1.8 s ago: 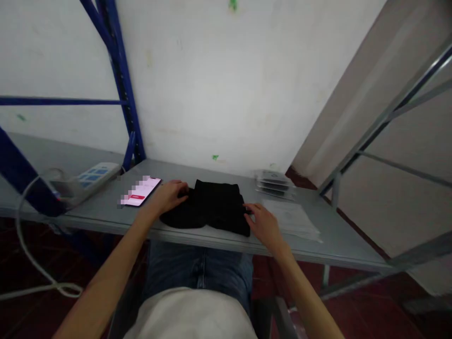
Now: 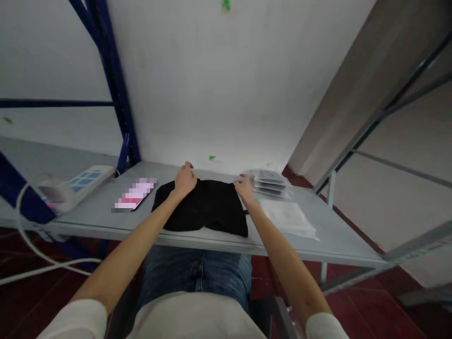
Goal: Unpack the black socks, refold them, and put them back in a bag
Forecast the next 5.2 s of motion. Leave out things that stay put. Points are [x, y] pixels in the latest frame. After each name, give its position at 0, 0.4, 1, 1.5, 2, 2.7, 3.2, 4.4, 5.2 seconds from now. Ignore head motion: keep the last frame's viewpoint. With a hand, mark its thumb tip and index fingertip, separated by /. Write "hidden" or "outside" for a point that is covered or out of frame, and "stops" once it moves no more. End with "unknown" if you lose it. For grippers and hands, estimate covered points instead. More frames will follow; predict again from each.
black socks: [269, 176] [269, 176] [269, 176] [269, 176] [269, 176] [269, 176] [269, 176] [224, 178] [216, 194]
translucent plastic zip bag: [268, 175] [268, 175] [268, 175] [268, 175] [268, 175] [268, 175] [268, 175] [223, 177] [213, 192]
left hand: [193, 175]/[196, 169] [198, 195]/[197, 187] [198, 201]/[193, 190] [192, 193]/[193, 185] [192, 202]/[191, 190] [213, 191]/[213, 184] [208, 194]/[204, 185] [208, 191]/[208, 174] [227, 209]/[228, 206]

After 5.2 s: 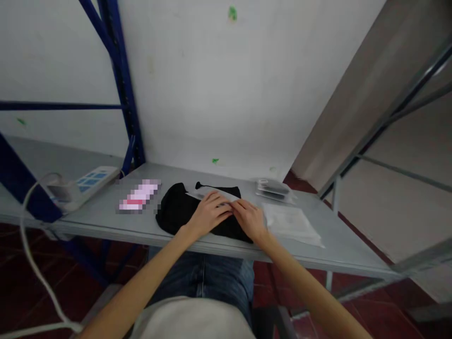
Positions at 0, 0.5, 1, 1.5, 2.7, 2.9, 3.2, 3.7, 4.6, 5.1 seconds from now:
black socks: [219, 197] [221, 197] [222, 196] [222, 197] [224, 201] [222, 199] [215, 195] [207, 198] [212, 205] [214, 213]
translucent plastic zip bag: [217, 195] [218, 195] [222, 195] [222, 195] [222, 197] [219, 194] [211, 186] [209, 182] [212, 176] [227, 197]
left hand: [230, 213]/[231, 210] [227, 211]/[230, 209] [208, 200]/[209, 200] [201, 197]/[202, 198] [220, 210]/[222, 209] [217, 206]/[217, 207] [207, 199]/[208, 199] [190, 188]/[190, 191] [194, 186]/[192, 190] [217, 204]/[218, 204]
right hand: [234, 207]/[230, 207] [232, 208]/[228, 208] [241, 207]/[234, 207] [250, 203]/[245, 203] [233, 208]/[228, 199] [229, 204]/[223, 196] [221, 198]/[215, 192] [230, 200]/[217, 191] [241, 210]/[223, 201] [227, 210]/[222, 203]

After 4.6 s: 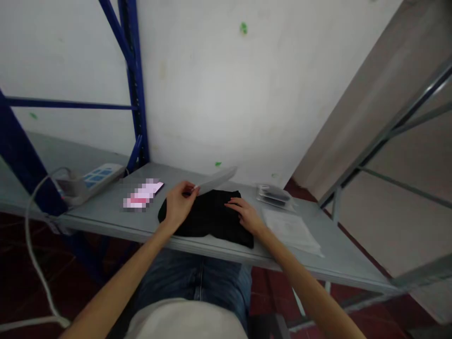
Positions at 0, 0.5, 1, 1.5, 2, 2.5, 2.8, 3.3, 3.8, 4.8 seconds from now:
black socks: [215, 207] [223, 214] [223, 214] [223, 214] [223, 214] [232, 208] [223, 206] [223, 205] [218, 203] [213, 222]
translucent plastic zip bag: [216, 179] [230, 200] [227, 197] [265, 206] [290, 227] [283, 218] [288, 219] stops
left hand: [199, 187]/[196, 191] [220, 206]/[221, 207] [211, 196]/[209, 199] [227, 209]/[228, 200] [233, 221]/[233, 202] [213, 197]/[212, 196] [199, 195]/[188, 187] [205, 212]/[204, 199] [189, 196]/[187, 198] [190, 217]/[191, 216]
right hand: [242, 214]/[225, 204] [230, 213]/[225, 205] [246, 209]/[243, 207] [297, 213]/[296, 210] [321, 230]/[320, 226] [290, 217]/[289, 211] [232, 207]/[237, 204] [238, 205]/[239, 200] [243, 209]/[243, 204] [238, 222]/[238, 218]

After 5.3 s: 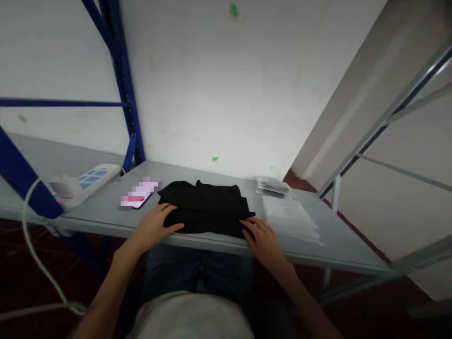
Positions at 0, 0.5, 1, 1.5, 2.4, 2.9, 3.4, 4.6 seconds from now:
black socks: [210, 219] [211, 209] [215, 207] [213, 192] [212, 165] [210, 182] stops
black socks: [274, 185] [274, 185] [274, 185] [274, 185] [274, 185] [274, 185] [274, 185] [265, 172]
translucent plastic zip bag: [273, 184] [273, 184] [273, 184] [273, 184] [273, 184] [273, 184] [273, 184] [263, 170]
left hand: [184, 223]/[179, 209] [183, 205]/[180, 194] [182, 201]/[184, 199] [180, 199]/[186, 197] [198, 178]/[200, 178] [200, 189]/[204, 189] [203, 187]/[205, 184] [204, 184]/[204, 174]
right hand: [245, 230]/[240, 222] [249, 216]/[247, 204] [250, 211]/[247, 207] [252, 215]/[246, 208] [238, 187]/[237, 182] [223, 198]/[227, 188] [225, 196]/[230, 187] [267, 180]/[265, 171]

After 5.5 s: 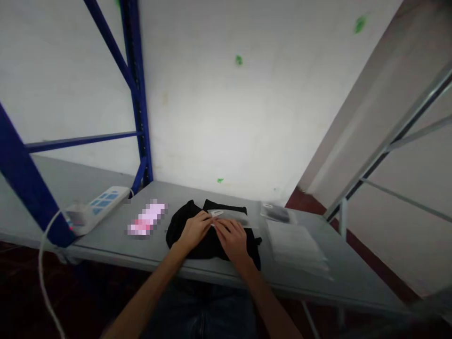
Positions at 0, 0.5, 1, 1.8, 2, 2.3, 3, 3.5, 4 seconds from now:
black socks: [232, 218] [232, 217] [231, 216] [225, 219] [225, 221] [219, 226] [214, 266] [232, 231] [232, 231]
translucent plastic zip bag: [230, 218] [230, 216] [230, 213] [222, 215] [222, 214] [218, 211] [212, 206] [216, 213] [226, 215]
left hand: [210, 223]/[218, 219] [212, 223]/[220, 218] [208, 217]/[214, 213] [213, 222]/[216, 210] [214, 225]/[216, 210] [200, 218]/[206, 208] [191, 210]/[192, 214] [196, 213]/[201, 210] [204, 217]/[211, 209]
right hand: [217, 227]/[213, 223] [223, 224]/[219, 222] [254, 221]/[251, 218] [231, 224]/[226, 218] [235, 226]/[227, 219] [239, 234]/[225, 221] [229, 264]/[212, 257] [243, 231]/[225, 223] [250, 223]/[252, 217]

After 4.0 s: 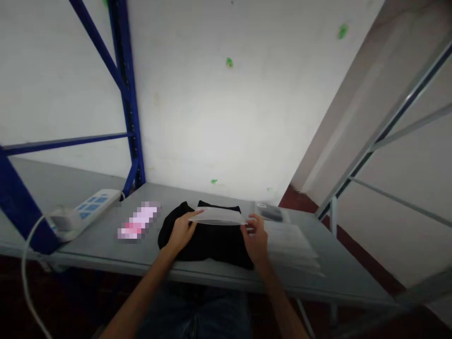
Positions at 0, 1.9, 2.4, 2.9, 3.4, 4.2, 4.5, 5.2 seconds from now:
black socks: [215, 236] [215, 236] [215, 236] [210, 225] [214, 224] [221, 229] [209, 227] [214, 230]
translucent plastic zip bag: [219, 217] [286, 237] stops
left hand: [197, 219]/[204, 210] [218, 236]/[220, 226] [226, 232]/[226, 226] [179, 215]/[176, 213] [193, 222]/[192, 212] [199, 220]/[198, 217] [173, 219]/[161, 212] [187, 233]/[189, 226]
right hand: [243, 223]/[244, 217] [311, 234]/[310, 236] [253, 226]/[250, 227] [226, 229]/[230, 230] [236, 223]/[238, 225] [241, 229]/[245, 228] [241, 229]/[244, 228] [247, 241]/[244, 228]

